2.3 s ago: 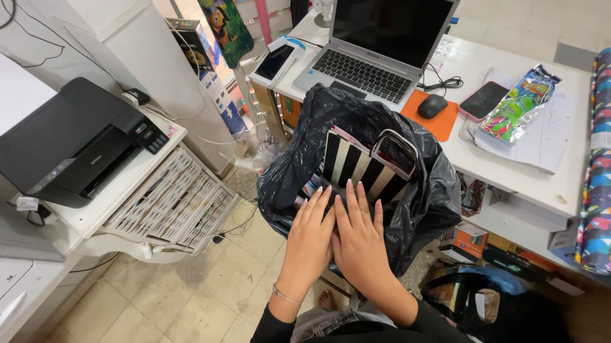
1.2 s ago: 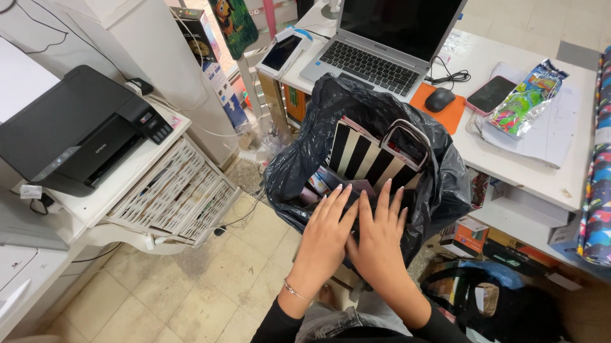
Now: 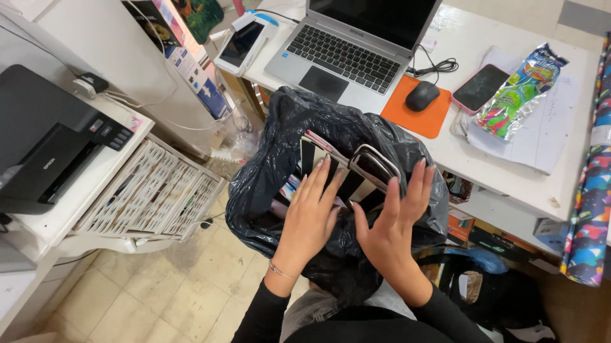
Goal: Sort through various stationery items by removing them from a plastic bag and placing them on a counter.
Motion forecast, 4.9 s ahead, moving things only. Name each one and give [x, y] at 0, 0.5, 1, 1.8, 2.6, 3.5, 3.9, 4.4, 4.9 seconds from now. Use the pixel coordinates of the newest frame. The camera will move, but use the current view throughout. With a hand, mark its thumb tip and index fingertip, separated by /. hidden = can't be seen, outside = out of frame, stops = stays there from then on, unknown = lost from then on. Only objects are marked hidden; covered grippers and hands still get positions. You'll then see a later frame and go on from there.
black plastic bag: [336, 191] [339, 199] [339, 201] [337, 197] [330, 193] [330, 188] [311, 199] stops
pink animal-print wrapping paper roll: [281, 207] [281, 207] [281, 207] [281, 207] [281, 207] [266, 214] [271, 225] [172, 232] [392, 242]
left hand: [338, 209]/[343, 171] [305, 248]/[308, 242] [304, 254]/[299, 252] [303, 265]/[297, 248] [254, 207]/[249, 193] [243, 190]/[242, 174] [246, 200]/[253, 181] [208, 237]/[199, 199] [383, 259]/[401, 216]
right hand: [356, 196]/[393, 172] [337, 240]/[329, 234] [341, 257]/[347, 244] [334, 266]/[340, 256] [316, 242]/[321, 229] [299, 227]/[300, 214] [314, 246]/[314, 227] [311, 258]/[317, 227] [360, 321]/[358, 284]

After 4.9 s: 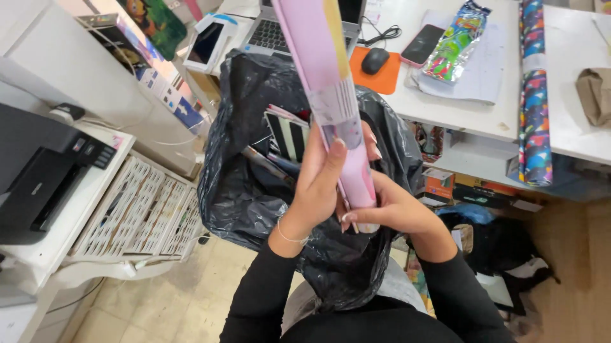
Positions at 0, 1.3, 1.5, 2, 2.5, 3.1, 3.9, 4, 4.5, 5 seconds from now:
black plastic bag: [291, 181] [291, 181] [291, 181] [291, 181] [291, 181] [291, 181] [330, 165] [333, 165] [323, 167] [324, 161]
pink animal-print wrapping paper roll: [329, 95] outside outside [597, 93] [576, 79] [547, 49] [489, 99] stops
left hand: [337, 137]/[349, 109] [589, 170]/[575, 112] [587, 173]/[583, 118] [555, 156]/[528, 115] [535, 174]/[540, 153] [498, 138]/[511, 117] [302, 187]/[307, 176] [297, 186]/[302, 175] [286, 179]/[296, 171] [258, 181]/[257, 161]
right hand: [344, 229]/[336, 197] [544, 220]/[550, 182] [601, 220]/[547, 230] [486, 224]/[521, 196] [506, 173]/[521, 149] [492, 138]/[507, 112] [324, 200]/[313, 185] [321, 205]/[313, 183] [295, 239]/[286, 227] [277, 189]/[278, 177]

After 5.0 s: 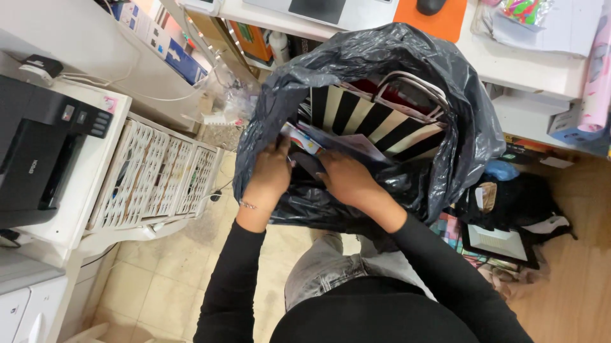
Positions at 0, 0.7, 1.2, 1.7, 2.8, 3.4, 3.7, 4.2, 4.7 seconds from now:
black plastic bag: [368, 133] [361, 131] [376, 171] stops
white rainbow-print wrapping paper roll: [301, 139] [305, 140] [358, 159] [276, 133] [345, 134] [370, 197] [423, 216] [381, 207] [365, 217]
left hand: [294, 160]/[290, 135] [286, 128]/[296, 99] [371, 172]/[359, 128] [244, 202]/[276, 84] [343, 204]/[389, 166] [432, 262]/[446, 211] [395, 223]/[378, 164] [398, 238]/[394, 187] [414, 258]/[422, 221]
right hand: [318, 172]/[317, 155] [313, 162]/[320, 142] [359, 178]/[368, 157] [342, 203]/[354, 181] [377, 263]/[408, 223] [449, 243]/[469, 217] [507, 240]/[506, 225] [493, 230]/[481, 217] [458, 231]/[471, 213]

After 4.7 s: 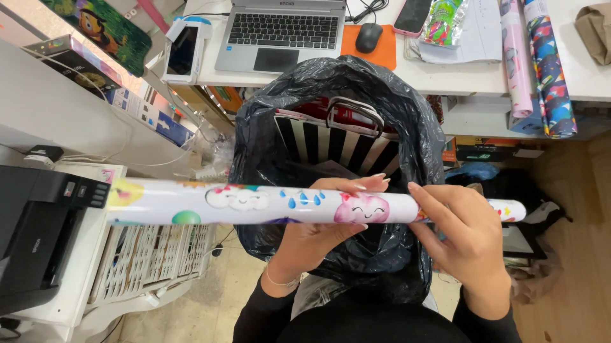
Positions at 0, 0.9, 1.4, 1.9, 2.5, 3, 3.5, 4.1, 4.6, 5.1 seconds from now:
white rainbow-print wrapping paper roll: [325, 206] [380, 190] [353, 206] [326, 195] [300, 181] [305, 180] [366, 215] [320, 225] [357, 114] [520, 74]
left hand: [363, 225]/[361, 192] [354, 210]/[334, 176] [340, 230]/[318, 190] [341, 220]/[330, 178] [353, 225]/[325, 187] [349, 221]/[336, 187] [393, 252]/[366, 207] [346, 228]/[324, 220] [400, 157]/[385, 127] [549, 135]/[553, 86]
right hand: [414, 209]/[414, 187] [461, 197]/[464, 190] [452, 210]/[455, 201] [422, 210]/[426, 193] [405, 262]/[397, 212] [412, 241]/[412, 205] [406, 219]/[405, 228] [455, 198]/[467, 191] [437, 250]/[453, 200] [521, 171]/[564, 124]

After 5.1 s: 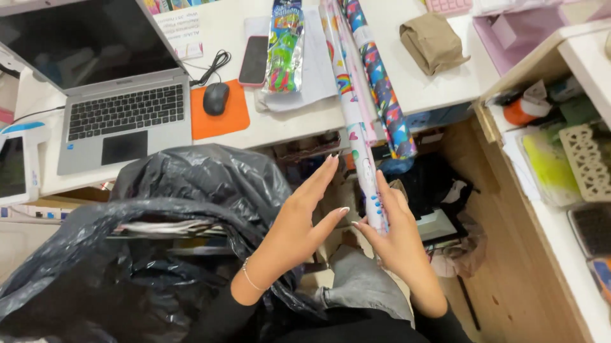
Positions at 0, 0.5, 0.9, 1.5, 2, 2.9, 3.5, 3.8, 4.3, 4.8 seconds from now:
black plastic bag: [158, 257] [158, 257] [158, 257] [158, 257] [169, 274] outside stops
white rainbow-print wrapping paper roll: [352, 114] [337, 53] [333, 43] [337, 72] stops
lilac K-pop cartoon sheet pack: hidden hidden hidden hidden hidden [217, 265] [229, 308] [135, 273] [148, 267] [155, 270]
left hand: [343, 210]/[336, 160] [354, 115]/[348, 92] [334, 128]/[335, 99] [235, 227]/[236, 194] [183, 293]/[188, 273] [199, 260]/[200, 263] outside outside/[141, 320] outside outside/[117, 334]
right hand: [359, 225]/[380, 173] [355, 123]/[347, 96] [339, 127]/[334, 98] [244, 206]/[221, 190] [224, 278]/[219, 282] [229, 266]/[216, 249] [284, 243]/[300, 229] [223, 319]/[264, 277] [226, 321]/[217, 318] [225, 325]/[226, 332]

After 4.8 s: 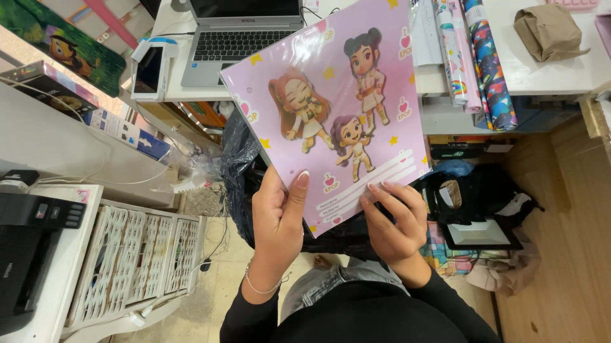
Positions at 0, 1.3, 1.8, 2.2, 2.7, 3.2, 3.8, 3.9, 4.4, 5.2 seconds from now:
lilac K-pop cartoon sheet pack: [336, 119] [392, 121] [358, 151] [332, 131] [351, 135] [421, 127] [516, 42] [515, 29] [458, 2] outside
left hand: [302, 174]/[307, 155] [345, 180]/[301, 134] [336, 305]/[346, 184] [297, 174]/[290, 155] [315, 171]/[306, 170] [415, 220]/[402, 182] [464, 111]/[437, 95] [463, 103]/[433, 88] [428, 75]/[412, 53] [436, 95]/[457, 76]
right hand: [362, 195]/[359, 203] [410, 190]/[414, 158] [379, 227]/[375, 216] [401, 179]/[395, 173] [377, 187]/[374, 184] [435, 185]/[439, 156] [514, 116]/[490, 103] [515, 102]/[488, 92] [454, 60]/[439, 52] [425, 96]/[411, 79]

